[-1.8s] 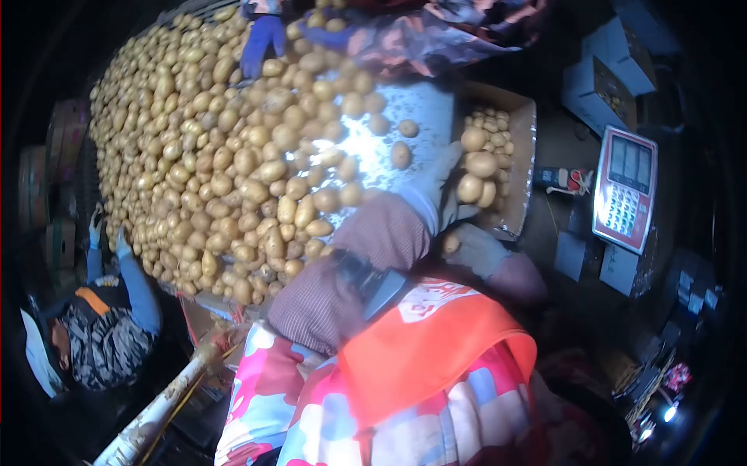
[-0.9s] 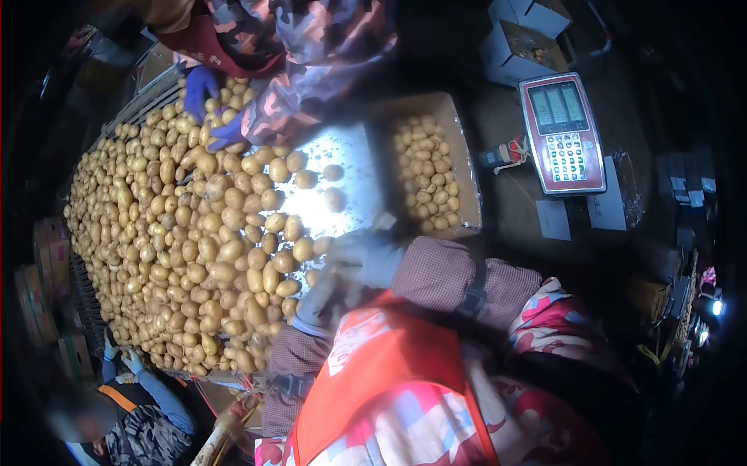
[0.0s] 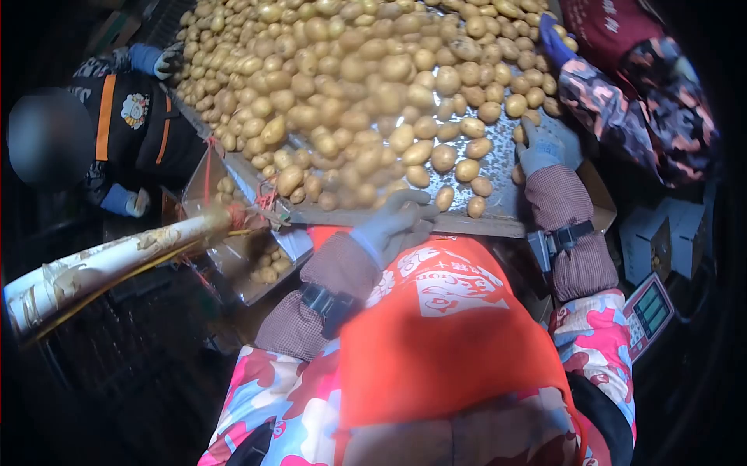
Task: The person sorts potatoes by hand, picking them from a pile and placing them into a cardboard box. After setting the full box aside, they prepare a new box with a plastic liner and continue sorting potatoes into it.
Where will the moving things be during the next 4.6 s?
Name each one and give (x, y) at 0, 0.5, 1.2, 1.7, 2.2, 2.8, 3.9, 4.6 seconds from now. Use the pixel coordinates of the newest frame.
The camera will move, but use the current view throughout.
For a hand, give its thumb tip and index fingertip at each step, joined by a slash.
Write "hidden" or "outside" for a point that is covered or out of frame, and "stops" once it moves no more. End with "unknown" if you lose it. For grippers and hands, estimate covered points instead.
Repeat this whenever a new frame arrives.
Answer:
single potato: (427, 214) (381, 205) (366, 204) (316, 209) hidden hidden (237, 340) hidden
left hand: (414, 208)/(423, 198) (383, 175)/(392, 185) (365, 186)/(374, 184) (301, 184)/(317, 184) (303, 171)/(312, 165) (305, 162)/(313, 156) (239, 338)/(232, 329) (306, 166)/(287, 147)
right hand: (522, 142)/(526, 121) (491, 144)/(498, 122) (461, 171)/(457, 155) (433, 147)/(421, 139) (454, 77)/(450, 66) (397, 144)/(400, 116) (364, 222)/(354, 210) (366, 146)/(351, 135)

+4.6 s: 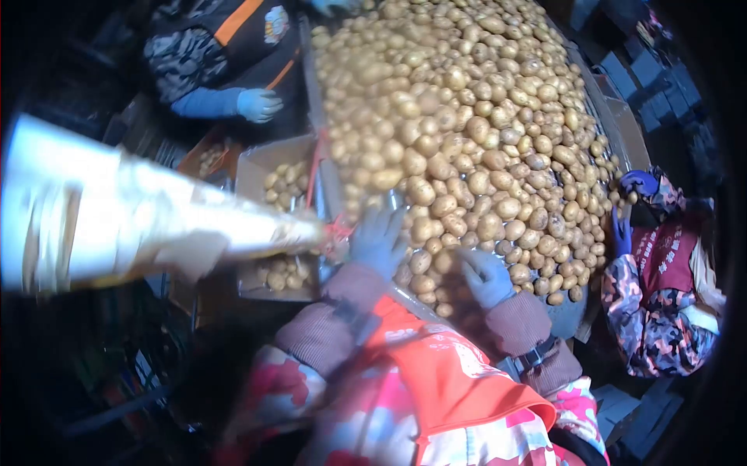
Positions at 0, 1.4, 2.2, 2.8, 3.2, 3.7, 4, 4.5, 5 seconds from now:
left hand: (402, 239)/(399, 213) (412, 238)/(410, 224) (405, 237)/(404, 215) (408, 233)/(403, 208) stops
right hand: (465, 268)/(460, 252) (505, 199)/(513, 175) (535, 146)/(539, 125) (533, 140)/(537, 125) (462, 157)/(460, 154) (439, 94)/(439, 93) (449, 107)/(448, 109) (453, 121)/(451, 117) (479, 139)/(478, 131)

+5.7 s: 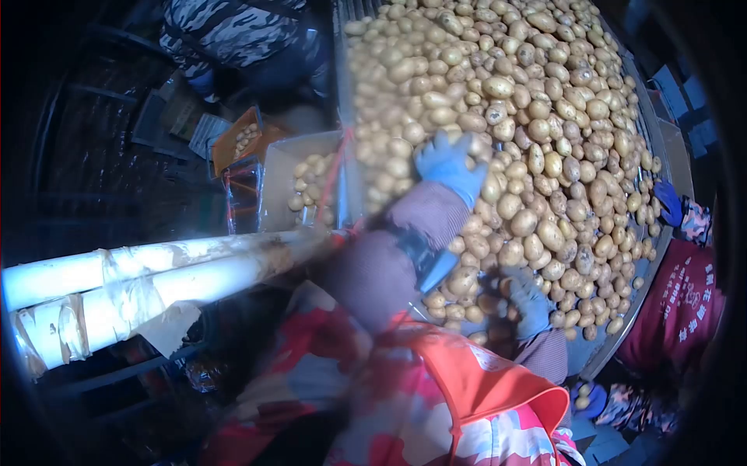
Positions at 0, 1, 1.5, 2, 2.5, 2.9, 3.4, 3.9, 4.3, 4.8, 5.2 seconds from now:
handful of potatoes: hidden (534, 259) (513, 288) (526, 319) (539, 411) hidden hidden hidden hidden hidden hidden
left hand: (482, 170)/(474, 145) (498, 183)/(496, 164) (538, 206)/(543, 196) (506, 180)/(507, 163) (452, 288)/(459, 264) (444, 275)/(446, 248) (443, 284)/(447, 254) (441, 285)/(446, 256) (455, 306)/(458, 288) (501, 353)/(508, 338) (501, 353)/(511, 337)
right hand: (512, 281)/(506, 269) (550, 248)/(529, 230) (538, 272)/(514, 256) (542, 313)/(527, 296) (561, 411)/(560, 397) (506, 365)/(524, 352) (492, 365)/(513, 350) (478, 372)/(499, 369) (465, 401)/(481, 394) (469, 428)/(480, 426) (507, 418)/(521, 416)

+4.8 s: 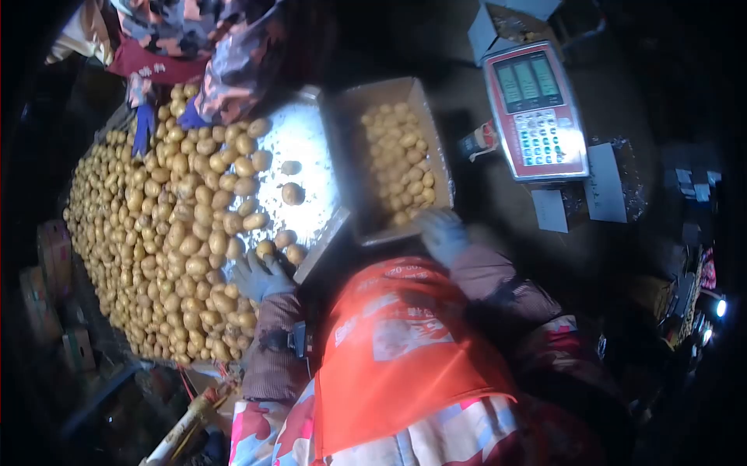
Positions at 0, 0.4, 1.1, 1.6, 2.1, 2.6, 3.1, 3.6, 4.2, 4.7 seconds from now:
cardboard box of potatoes: (394, 160) (394, 160) (394, 160) (394, 160) (394, 160) (394, 160) (395, 168) (411, 170) (395, 158) (395, 158)
right hand: (425, 233)/(417, 220) (414, 174)/(405, 156) (384, 135)/(381, 118) (394, 229)/(386, 211) (387, 147)/(377, 140) (384, 132)/(382, 127) (446, 186)/(455, 179) (462, 172)/(468, 165) (397, 185)/(387, 174) (396, 197)/(381, 187)

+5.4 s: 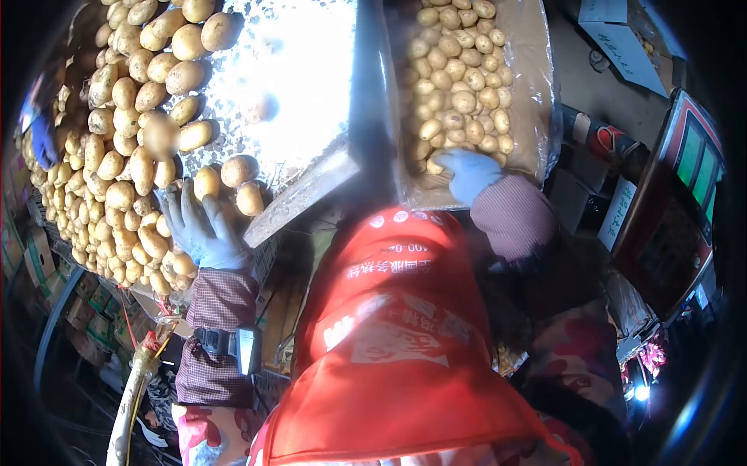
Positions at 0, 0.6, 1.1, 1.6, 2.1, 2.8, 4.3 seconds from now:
right hand: (458, 168)/(443, 157) (435, 153)/(424, 146) (428, 184)/(426, 176) (434, 178)/(434, 171) (443, 179)/(443, 175) (460, 177)/(454, 145) (443, 140)/(443, 81)

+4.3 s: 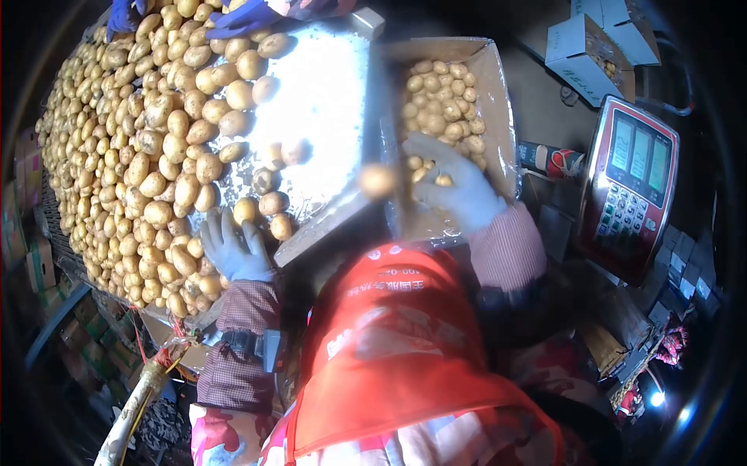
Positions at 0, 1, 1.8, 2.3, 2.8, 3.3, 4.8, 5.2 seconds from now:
empty box with plastic liner: hidden hidden (624, 250) (624, 250) (624, 250) (624, 250) (543, 298) (362, 352)
few small potatoes: (442, 181) hidden hidden hidden (490, 334) (530, 342) hidden hidden
left hand: (247, 225)/(227, 210) (247, 222)/(229, 207) (246, 225)/(225, 214) (245, 230)/(229, 223) (293, 292)/(287, 270) (548, 346)/(553, 335) (483, 325)/(480, 316) (386, 354)/(388, 337)
right hand: (427, 177)/(425, 136) (453, 225)/(444, 212) (452, 269)/(443, 255) (446, 285)/(442, 272) (499, 318)/(501, 299) (547, 325)/(558, 315) (547, 349)/(548, 346) (469, 428)/(455, 428)

